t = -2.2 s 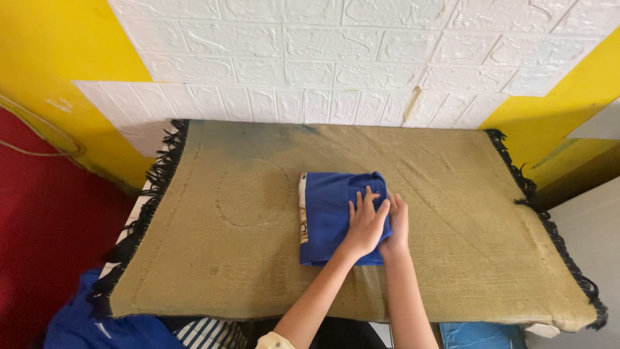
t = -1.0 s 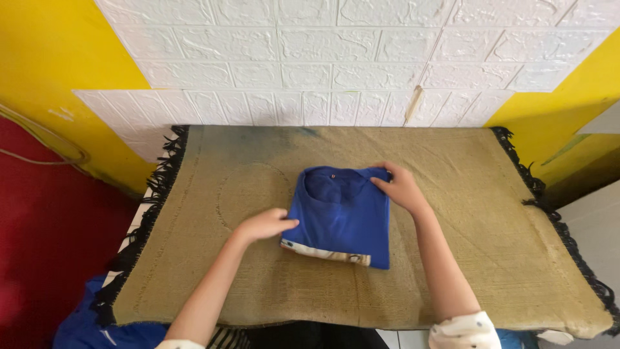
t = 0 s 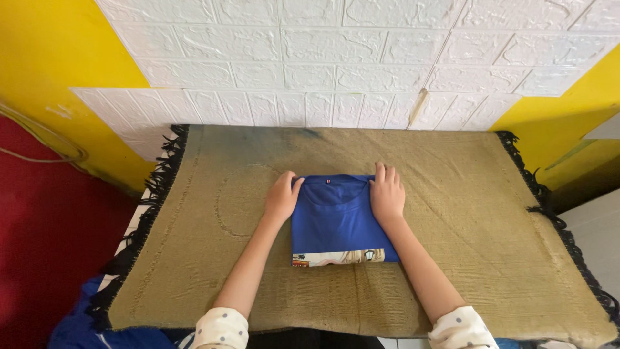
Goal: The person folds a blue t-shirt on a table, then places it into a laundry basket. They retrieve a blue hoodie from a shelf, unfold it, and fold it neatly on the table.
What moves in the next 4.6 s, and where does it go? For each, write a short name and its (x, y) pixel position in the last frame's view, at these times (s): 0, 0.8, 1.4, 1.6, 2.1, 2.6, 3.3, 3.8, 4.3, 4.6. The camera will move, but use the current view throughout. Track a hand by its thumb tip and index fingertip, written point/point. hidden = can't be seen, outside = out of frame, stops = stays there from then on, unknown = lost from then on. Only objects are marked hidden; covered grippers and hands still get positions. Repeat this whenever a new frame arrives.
left hand: (301, 177)/(293, 178) (305, 265)/(292, 232) (321, 247)/(310, 215) (326, 239)/(308, 209) (353, 243)/(336, 210) (351, 238)/(336, 208) (324, 201)/(323, 171) (304, 224)/(301, 191) (290, 208)/(271, 189) (291, 225)/(283, 225)
right hand: (372, 183)/(378, 166) (384, 254)/(387, 223) (369, 234)/(369, 205) (373, 227)/(371, 199) (366, 187)/(365, 164) (362, 180)/(371, 159) (346, 227)/(354, 200) (346, 226)/(354, 201) (348, 224)/(355, 199) (362, 219)/(367, 209)

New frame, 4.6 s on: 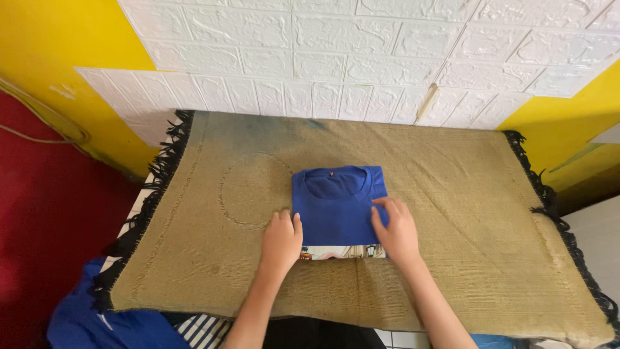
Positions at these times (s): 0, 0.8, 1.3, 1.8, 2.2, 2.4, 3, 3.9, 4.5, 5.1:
blue t-shirt with cartoon print: (340, 211) (347, 211) (332, 178) (343, 211) (341, 218) stops
left hand: (298, 215)/(289, 214) (284, 207)/(302, 200) (288, 205)/(305, 202) (304, 220)/(299, 209) (285, 186)/(292, 191) (297, 186)/(290, 179) (346, 246)/(344, 214) (341, 240)/(335, 208) (333, 218)/(325, 192) (329, 197)/(324, 176)
right hand: (370, 211)/(375, 201) (312, 232)/(321, 201) (382, 186)/(370, 179) (402, 230)/(399, 214) (396, 195)/(384, 195) (386, 188)/(378, 190) (343, 245)/(344, 214) (349, 236)/(347, 207) (352, 207)/(352, 185) (334, 196)/(334, 176)

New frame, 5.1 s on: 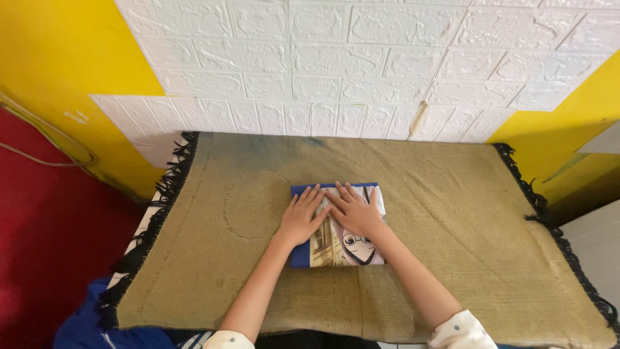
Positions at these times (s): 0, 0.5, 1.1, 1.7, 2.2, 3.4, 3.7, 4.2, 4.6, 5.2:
blue t-shirt with cartoon print: (338, 224) (338, 224) (338, 221) (369, 207) (349, 234) outside outside outside outside outside
left hand: (328, 206)/(322, 187) (311, 242)/(304, 213) (369, 228)/(351, 208) (303, 192)/(339, 189) (320, 231)/(329, 226) (582, 341)/(584, 324) outside outside outside outside
right hand: (333, 206)/(332, 187) (386, 218)/(393, 207) (374, 211)/(376, 203) (324, 218)/(326, 195) (395, 232)/(393, 225) outside outside outside outside outside

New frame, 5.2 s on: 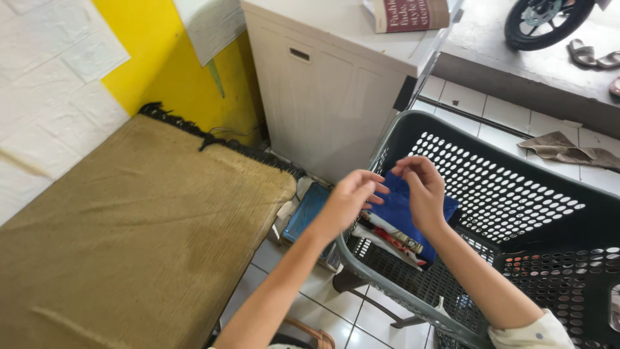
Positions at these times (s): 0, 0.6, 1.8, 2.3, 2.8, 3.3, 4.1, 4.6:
left hand: (367, 186)/(376, 183) outside/(137, 347) outside outside outside unknown
right hand: (405, 174)/(400, 167) (182, 302)/(178, 306) outside outside outside outside (39, 282)/(45, 252) (48, 293)/(19, 303)

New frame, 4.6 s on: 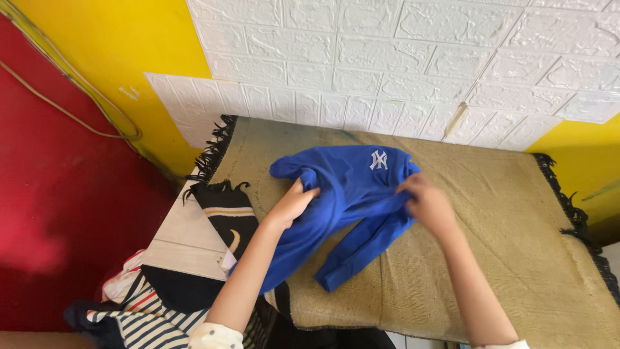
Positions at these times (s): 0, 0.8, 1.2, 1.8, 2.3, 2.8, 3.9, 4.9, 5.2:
blue sweatshirt with white NY logo: (344, 199) (375, 200) (375, 200) (375, 200) (374, 199) (358, 191) (379, 211) (351, 190) (345, 192)
left hand: (320, 189)/(317, 173) (264, 224)/(265, 212) (179, 254)/(170, 257) (306, 199)/(304, 180) (308, 183)/(308, 174) (270, 169)/(271, 167) (290, 182)/(287, 188) (281, 157)/(274, 155) (283, 170)/(269, 171)
right hand: (414, 202)/(401, 190) (271, 241)/(276, 231) (217, 288)/(210, 276) (408, 205)/(416, 204) (433, 202)/(433, 204) (462, 182)/(460, 186) (485, 197)/(489, 200) (425, 144)/(434, 120) (416, 180)/(421, 180)

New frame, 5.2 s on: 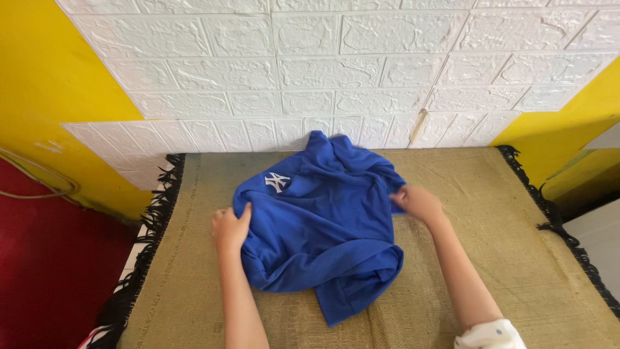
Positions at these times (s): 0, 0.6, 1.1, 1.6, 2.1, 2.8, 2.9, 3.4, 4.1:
blue sweatshirt with white NY logo: (320, 221) (326, 217) (327, 217) (328, 215) (322, 215) (345, 247) (353, 260) (352, 251) (353, 267)
left hand: (248, 206)/(233, 208) (259, 205)/(254, 200) (262, 208)/(234, 201) (295, 281)/(293, 256) (241, 282)/(204, 267) outside/(287, 310) outside/(287, 325) (259, 262)/(251, 263) (228, 244)/(215, 249)
right hand: (392, 195)/(397, 193) (417, 172)/(424, 169) (398, 233)/(408, 226) (379, 248)/(371, 243) (406, 206)/(406, 203) (498, 285)/(485, 269) (498, 315)/(484, 291) (474, 252)/(483, 249) (465, 237)/(468, 230)

